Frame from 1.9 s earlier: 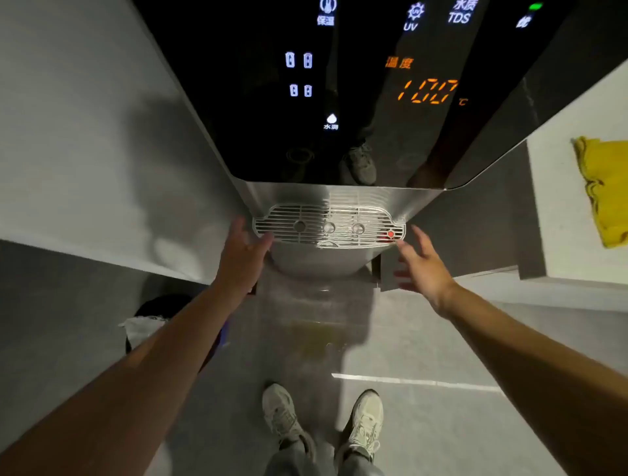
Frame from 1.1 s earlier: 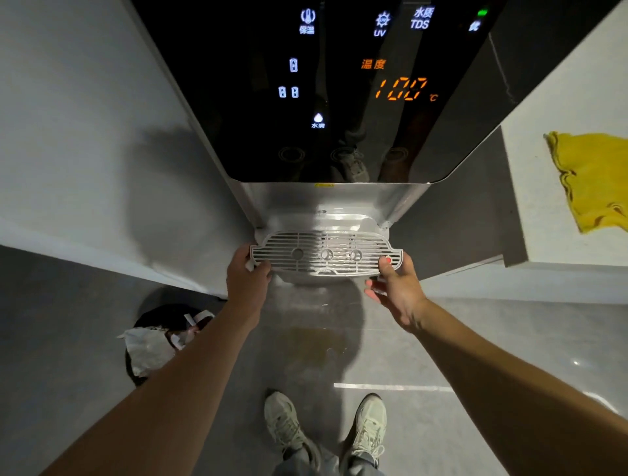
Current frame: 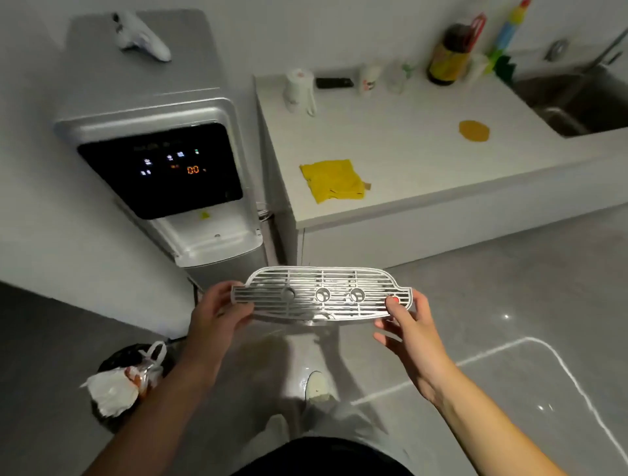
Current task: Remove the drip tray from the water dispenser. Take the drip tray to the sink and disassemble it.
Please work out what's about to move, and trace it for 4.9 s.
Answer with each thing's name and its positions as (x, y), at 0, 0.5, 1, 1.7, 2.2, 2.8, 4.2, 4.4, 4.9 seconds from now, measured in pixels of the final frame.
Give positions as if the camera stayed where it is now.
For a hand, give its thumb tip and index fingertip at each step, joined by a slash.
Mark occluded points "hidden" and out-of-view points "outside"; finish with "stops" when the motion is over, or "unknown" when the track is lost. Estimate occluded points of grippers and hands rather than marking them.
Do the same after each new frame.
slotted drip tray grid: (323, 293) (485, 351) outside outside outside outside (621, 72) (615, 75) outside
gray drip tray base: (323, 301) (483, 360) outside outside outside outside (624, 74) (612, 82) (600, 82)
left hand: (247, 308)/(245, 289) (404, 331)/(405, 313) (582, 320)/(592, 306) outside outside outside (591, 75)/(597, 76) (582, 79)/(593, 78) (579, 78)/(579, 81)
right hand: (387, 301)/(391, 293) (561, 393)/(562, 384) outside outside outside outside outside outside/(623, 78) outside

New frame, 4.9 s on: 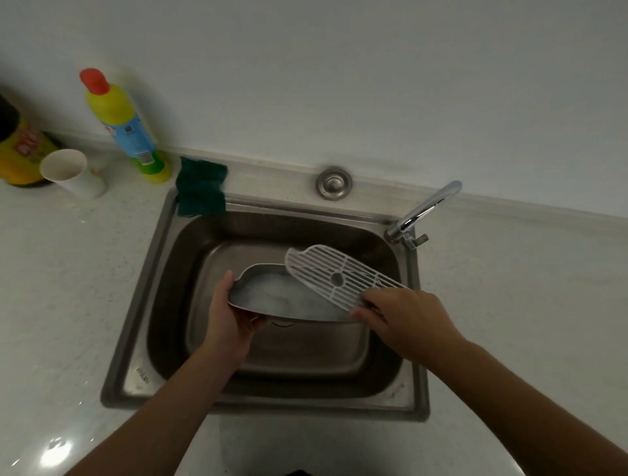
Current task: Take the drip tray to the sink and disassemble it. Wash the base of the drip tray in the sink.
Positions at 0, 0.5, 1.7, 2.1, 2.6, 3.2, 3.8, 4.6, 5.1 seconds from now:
slotted drip tray grid: (357, 287) (436, 313) (453, 336) stops
gray drip tray base: (294, 295) (294, 306) (315, 303) (307, 308) (303, 283) (322, 266) (358, 274) (309, 263) (329, 266)
left hand: (234, 275)/(255, 276) (219, 294)/(230, 291) (325, 322)/(301, 269) (319, 333)/(301, 273) (227, 277)/(234, 276) (250, 254)/(259, 254) (288, 270)/(304, 282) (265, 250)/(251, 235) (254, 271)/(260, 262)
right hand: (352, 311)/(363, 313) (425, 325)/(438, 340) (405, 339)/(410, 345) (398, 331)/(402, 335) (416, 250)/(421, 234) (410, 238)/(402, 257) (420, 258)/(430, 248) (366, 268)/(362, 263) (397, 252)/(402, 244)

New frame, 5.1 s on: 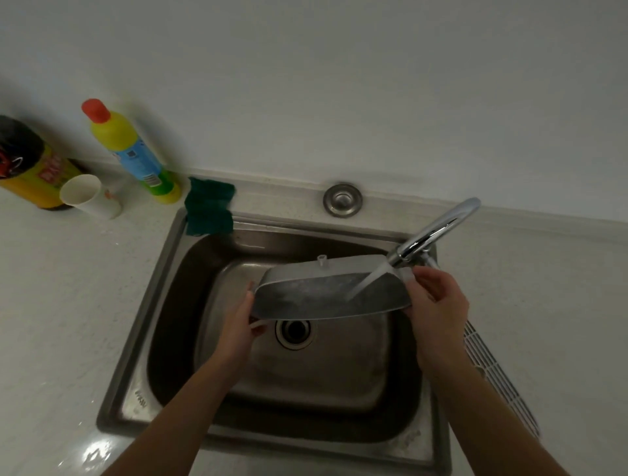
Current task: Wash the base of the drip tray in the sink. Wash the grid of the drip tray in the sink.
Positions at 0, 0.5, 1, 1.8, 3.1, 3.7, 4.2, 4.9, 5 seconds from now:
slotted drip tray grid: (488, 365) (488, 365) (488, 365) (488, 365) (488, 365) outside outside outside outside
gray drip tray base: (331, 292) (336, 288) (322, 290) (328, 310) (267, 290) (254, 326) (240, 335) (98, 275) (100, 274)
left hand: (253, 295)/(261, 284) (262, 303)/(268, 286) (248, 310)/(250, 287) (247, 292)/(253, 283) (255, 337)/(266, 312) (214, 344)/(211, 325) (152, 365)/(153, 360) (47, 341)/(38, 326) (38, 339)/(34, 327)
right hand: (408, 279)/(413, 269) (416, 294)/(421, 274) (411, 280)/(401, 268) (383, 281)/(392, 283) (410, 280)/(408, 279) (426, 335)/(452, 304) (418, 382)/(439, 339) (273, 355)/(295, 302) (271, 355)/(292, 302)

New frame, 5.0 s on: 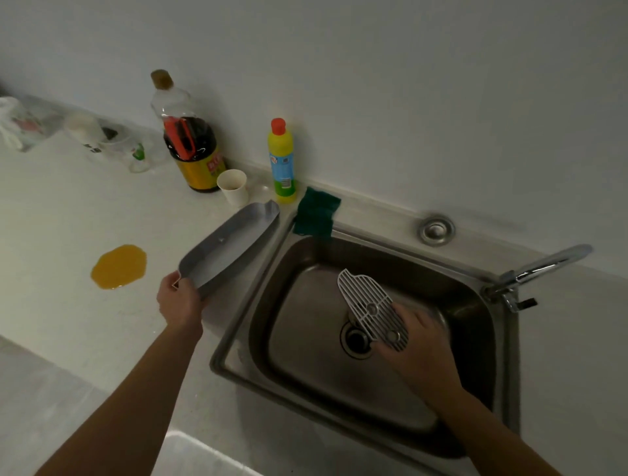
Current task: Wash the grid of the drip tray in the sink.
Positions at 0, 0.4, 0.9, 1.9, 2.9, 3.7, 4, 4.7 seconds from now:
slotted drip tray grid: (379, 314) (373, 316) (397, 313) (440, 296) (450, 288) (433, 277) (436, 304) (503, 287)
chrome faucet handle: (525, 304) (525, 304) (525, 304) (518, 299) (540, 297) stops
left hand: (185, 284)/(180, 275) (188, 280)/(177, 275) (345, 289)/(351, 292) (382, 288)/(385, 288) (355, 277)/(360, 276) (328, 271)/(337, 274) (329, 297)/(336, 301) (379, 278)/(388, 280)
right hand: (371, 342)/(393, 303) (372, 343)/(390, 302) (381, 338)/(401, 295) (518, 303)/(513, 311) (489, 318)/(481, 317) (473, 298)/(464, 297) (487, 325)/(477, 323) (552, 311)/(541, 308)

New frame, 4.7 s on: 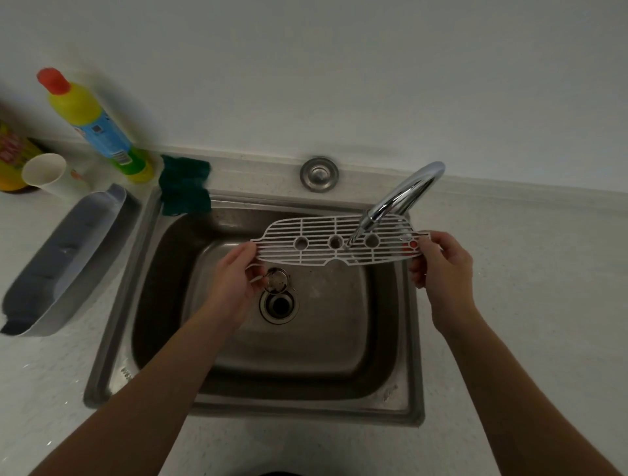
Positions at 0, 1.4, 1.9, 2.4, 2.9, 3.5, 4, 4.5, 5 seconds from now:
slotted drip tray grid: (337, 241) (376, 275) (369, 261) (353, 263) (390, 254) (336, 251) (272, 253) (298, 262) (289, 270)
left hand: (254, 248)/(265, 247) (291, 277)/(300, 275) (284, 257)/(294, 251) (270, 265)/(277, 247) (310, 263)/(318, 254) (252, 248)/(262, 244) (179, 259)/(190, 257) (205, 260)/(223, 264) (211, 283)/(218, 269)
right hand: (422, 239)/(412, 238) (466, 280)/(453, 275) (453, 267)/(435, 271) (441, 252)/(436, 243) (494, 235)/(484, 231) (427, 245)/(417, 242) (358, 236)/(351, 236) (385, 259)/(378, 251) (383, 254)/(381, 239)

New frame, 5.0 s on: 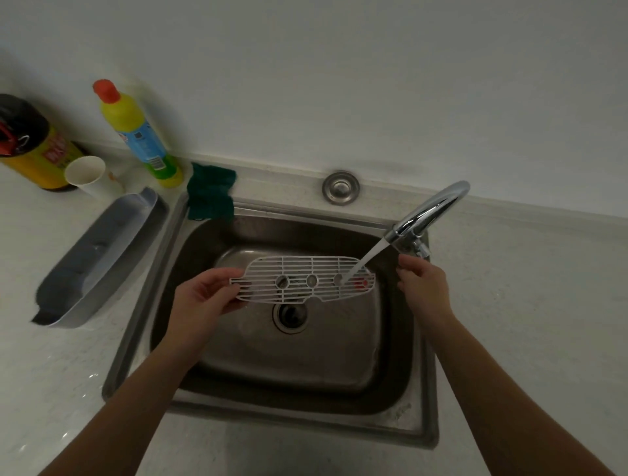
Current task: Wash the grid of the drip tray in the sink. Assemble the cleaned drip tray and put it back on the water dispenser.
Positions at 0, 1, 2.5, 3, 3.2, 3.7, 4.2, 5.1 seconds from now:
slotted drip tray grid: (310, 279) (301, 299) (96, 251) (94, 256) (94, 254) (98, 255) (98, 256) outside
gray drip tray base: (97, 258) (97, 258) (105, 258) (103, 262) (104, 261) (108, 262) (108, 262) outside
left hand: (234, 287)/(242, 274) (231, 320)/(240, 306) (74, 317)/(41, 316) (43, 315)/(18, 291) (42, 308)/(13, 282) (21, 294)/(14, 284) (15, 293)/(30, 308) outside
right hand: (402, 269)/(400, 255) (364, 309)/(378, 269) (144, 231)/(116, 193) (138, 253)/(136, 209) (142, 253)/(138, 205) (145, 229)/(146, 211) (144, 225)/(161, 228) (64, 437)/(84, 416)

